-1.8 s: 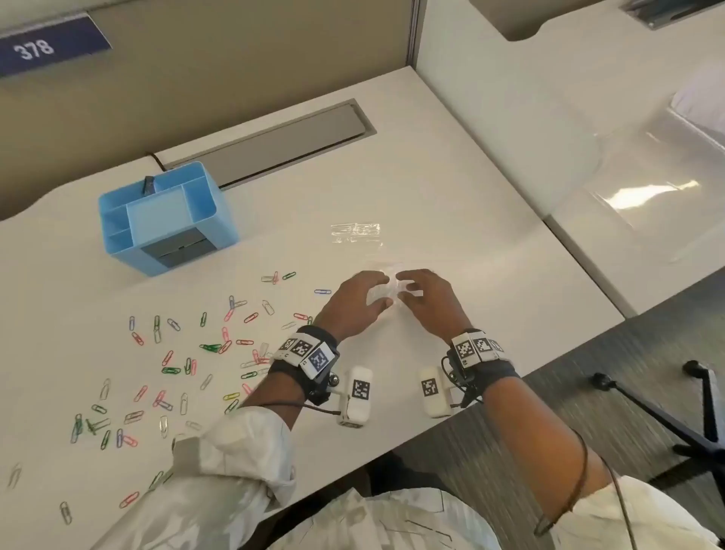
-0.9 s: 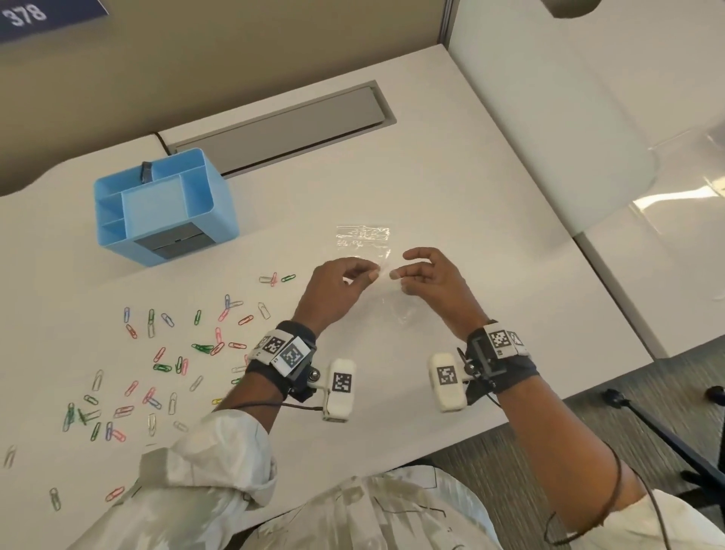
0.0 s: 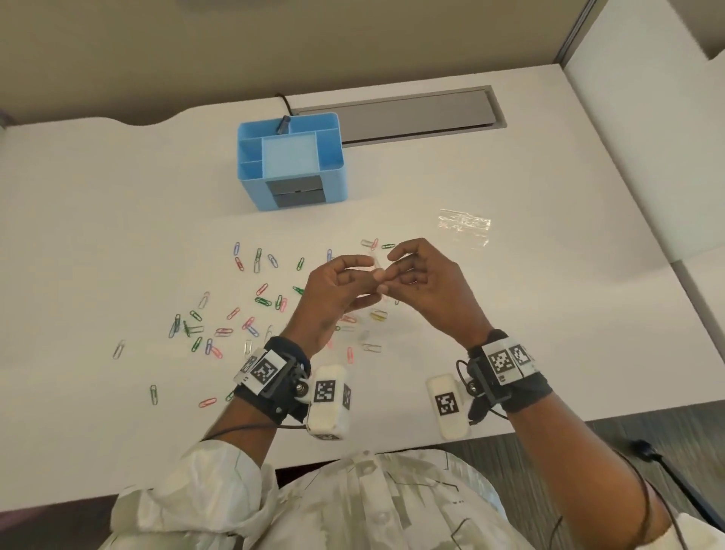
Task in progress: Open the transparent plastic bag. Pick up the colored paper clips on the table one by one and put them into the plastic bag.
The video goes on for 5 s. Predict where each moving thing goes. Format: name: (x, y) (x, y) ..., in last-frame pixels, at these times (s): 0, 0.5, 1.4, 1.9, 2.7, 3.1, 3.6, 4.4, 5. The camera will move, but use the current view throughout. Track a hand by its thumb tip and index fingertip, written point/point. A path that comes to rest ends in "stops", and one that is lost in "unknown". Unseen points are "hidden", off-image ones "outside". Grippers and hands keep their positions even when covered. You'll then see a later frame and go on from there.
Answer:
small transparent plastic bag: (379, 276) (281, 314) (284, 302) (292, 305) (290, 297) (282, 295) (283, 298) (300, 296) (304, 294)
bunch of pink and silver paper clips: hidden hidden hidden hidden (336, 317) (349, 315) (340, 313) (303, 289) (300, 285)
left hand: (378, 275)/(374, 265) (276, 312)/(282, 307) (270, 307)/(261, 286) (285, 311)/(279, 298) (273, 299)/(277, 291) (266, 292)/(266, 285) (271, 297)/(271, 289) (292, 294)/(294, 286) (295, 292)/(297, 282)
right hand: (381, 286)/(393, 262) (287, 318)/(308, 298) (303, 296)/(309, 290) (309, 301)/(312, 296) (344, 271)/(358, 262) (350, 314)/(384, 276) (346, 317)/(338, 316) (309, 294)/(296, 281) (320, 290)/(295, 271)

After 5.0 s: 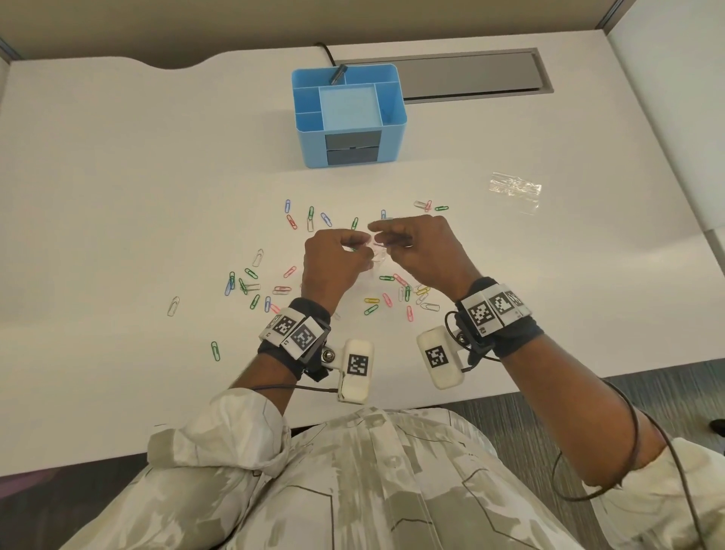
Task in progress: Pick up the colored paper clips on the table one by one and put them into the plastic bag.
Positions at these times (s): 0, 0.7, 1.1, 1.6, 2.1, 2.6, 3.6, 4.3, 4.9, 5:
small transparent plastic bag: (376, 251) (365, 247) (357, 249) (358, 251) (364, 257) (374, 260) (352, 260) (359, 261) stops
bunch of mixed-color paper clips: (420, 295) (420, 295) (401, 283) (389, 280) (397, 256) (379, 257) hidden hidden hidden hidden
bunch of pink, silver and green paper clips: (429, 205) (429, 205) (429, 205) (429, 205) (429, 205) (429, 205) (375, 239) (379, 237) (374, 245) (369, 246)
left hand: (368, 248)/(368, 239) (351, 248)/(355, 234) (339, 249)/(345, 237) (342, 260)/(345, 242) (347, 267)/(350, 249) (362, 264)/(361, 249) (341, 261)/(340, 248) (348, 261)/(349, 249) (355, 255)/(353, 242) (356, 255)/(354, 241)
right hand: (399, 246)/(373, 226) (419, 322)/(427, 281) (387, 300)/(397, 268) (395, 283)/(392, 277) (408, 254)/(400, 250) (395, 249)/(379, 246) (372, 263)/(366, 242) (380, 234)/(374, 224) (386, 247)/(374, 237) (383, 247)/(374, 236)

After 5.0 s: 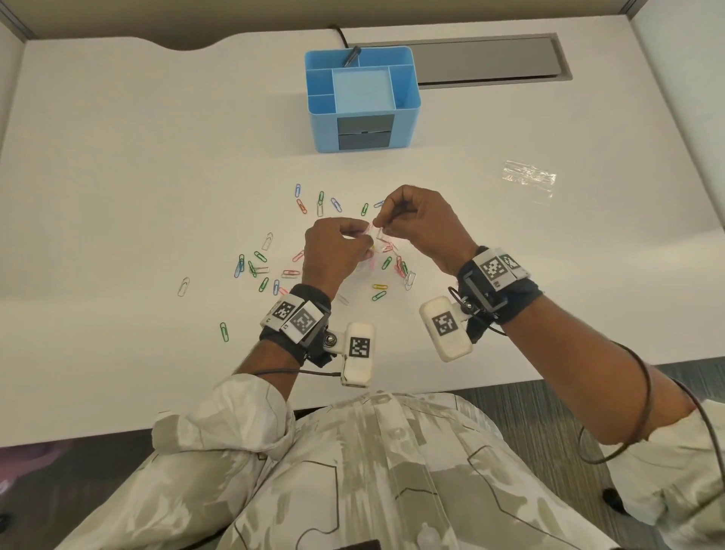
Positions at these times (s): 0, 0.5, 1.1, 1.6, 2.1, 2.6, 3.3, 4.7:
small transparent plastic bag: (374, 244) (380, 243) (368, 246) (371, 247) (378, 246) (373, 244) (367, 248) (366, 257)
bunch of pink and green paper clips: (401, 266) (401, 266) (386, 269) (394, 239) (380, 231) hidden hidden hidden
left hand: (366, 239)/(364, 226) (367, 243)/(366, 228) (354, 246)/(356, 229) (361, 250)/(362, 236) (372, 244)/(369, 232) (360, 242)/(361, 227) (353, 246)/(357, 232) (353, 258)/(354, 241)
right hand: (394, 231)/(385, 220) (406, 238)/(401, 226) (393, 278)/(386, 274) (397, 241)/(396, 230) (389, 229)/(384, 223) (413, 273)/(421, 255) (428, 298)/(420, 296) (400, 294)/(406, 273)

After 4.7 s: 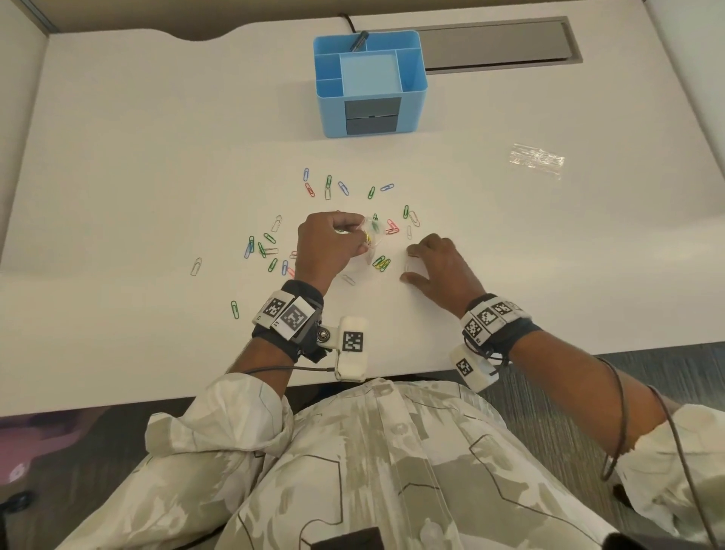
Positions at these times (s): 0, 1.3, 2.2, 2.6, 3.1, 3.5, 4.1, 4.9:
small transparent plastic bag: (372, 236) (359, 235) (364, 224) (358, 224) (357, 222) (358, 225) (369, 228) (361, 232)
bunch of green and yellow paper clips: (382, 263) (376, 221) hidden hidden hidden hidden hidden hidden
bunch of red paper clips: (392, 228) (392, 228) (392, 228) (392, 228) (385, 237) (395, 229) (370, 213) hidden
left hand: (359, 236)/(360, 220) (347, 237)/(349, 221) (350, 223)/(351, 211) (343, 224)/(345, 209) (343, 223)/(343, 208) (344, 227)/(346, 211) (362, 226)/(362, 214) (345, 231)/(348, 216)
right hand: (406, 275)/(412, 255) (385, 227)/(378, 222) (426, 205)/(425, 198) (381, 246)/(398, 214) (390, 246)/(391, 244) (404, 230)/(395, 227) (380, 211)/(372, 204) (410, 277)/(406, 262)

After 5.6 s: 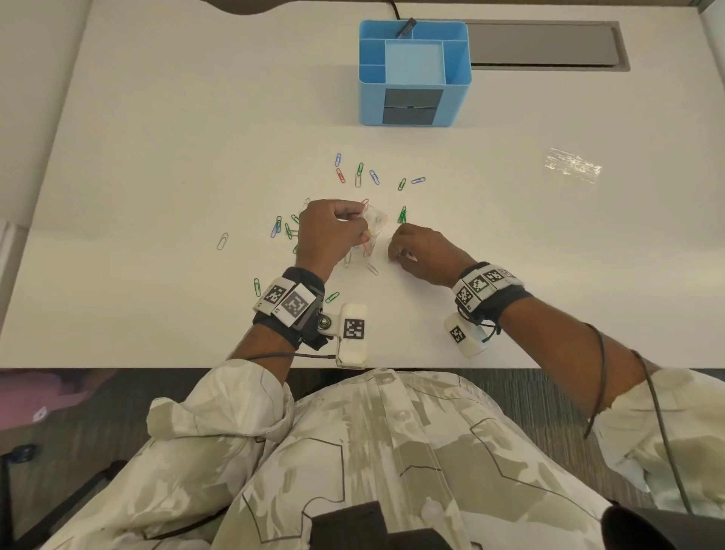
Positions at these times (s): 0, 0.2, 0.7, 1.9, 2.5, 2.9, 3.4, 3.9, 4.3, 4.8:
small transparent plastic bag: (373, 226) (366, 227) (367, 223) (368, 216) (376, 217) (374, 214) (369, 215) (360, 216) (358, 211) (367, 209)
green paper clip: (401, 184) (401, 184) (401, 184) (401, 184) (401, 184) (401, 184) (401, 184) (401, 184) (395, 194) (414, 229)
pair of green paper clips: (402, 214) (402, 214) (402, 214) (398, 211) (381, 198) hidden hidden hidden hidden hidden
left hand: (360, 224)/(361, 209) (353, 224)/(354, 209) (352, 221)/(355, 205) (354, 212)/(357, 198) (366, 210)/(368, 199) (360, 211)/(362, 198) (355, 211)/(356, 196) (350, 210)/(350, 197) (347, 206)/(349, 192) (356, 203)/(358, 189)
right hand: (403, 259)/(395, 259) (401, 256)/(393, 251) (401, 253)/(391, 229) (406, 220)/(401, 217) (384, 192)/(382, 180) (394, 196)/(391, 185) (394, 244)/(393, 236) (410, 205)/(406, 197) (422, 204)/(399, 188) (425, 227)/(418, 228)

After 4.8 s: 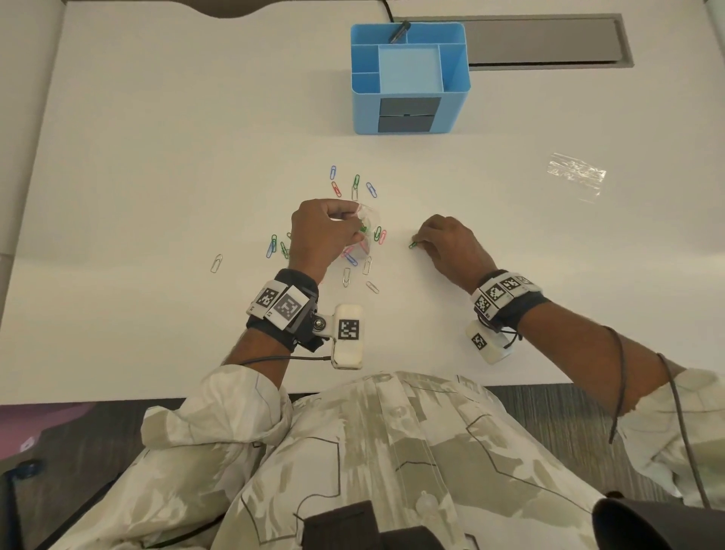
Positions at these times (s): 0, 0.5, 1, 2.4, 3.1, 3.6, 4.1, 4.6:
small transparent plastic bag: (365, 228) (370, 233) (370, 234) (369, 242) (342, 250) (346, 249) (357, 249) (367, 247)
green paper clip: (413, 245) (414, 249) (415, 244) (417, 247) hidden hidden (380, 230) hidden
left hand: (353, 223)/(355, 208) (356, 228)/(359, 212) (355, 230)/(359, 214) (356, 237)/(357, 223) (329, 248)/(332, 234) (335, 248)/(337, 233) (345, 247)/(345, 232) (357, 240)/(357, 226)
right hand: (425, 241)/(418, 242) (423, 253)/(422, 250) (429, 245)/(427, 246) (422, 263)/(422, 249) (367, 239)/(373, 227) (391, 238)/(384, 229) (384, 227)/(382, 219) (384, 229)/(370, 217)

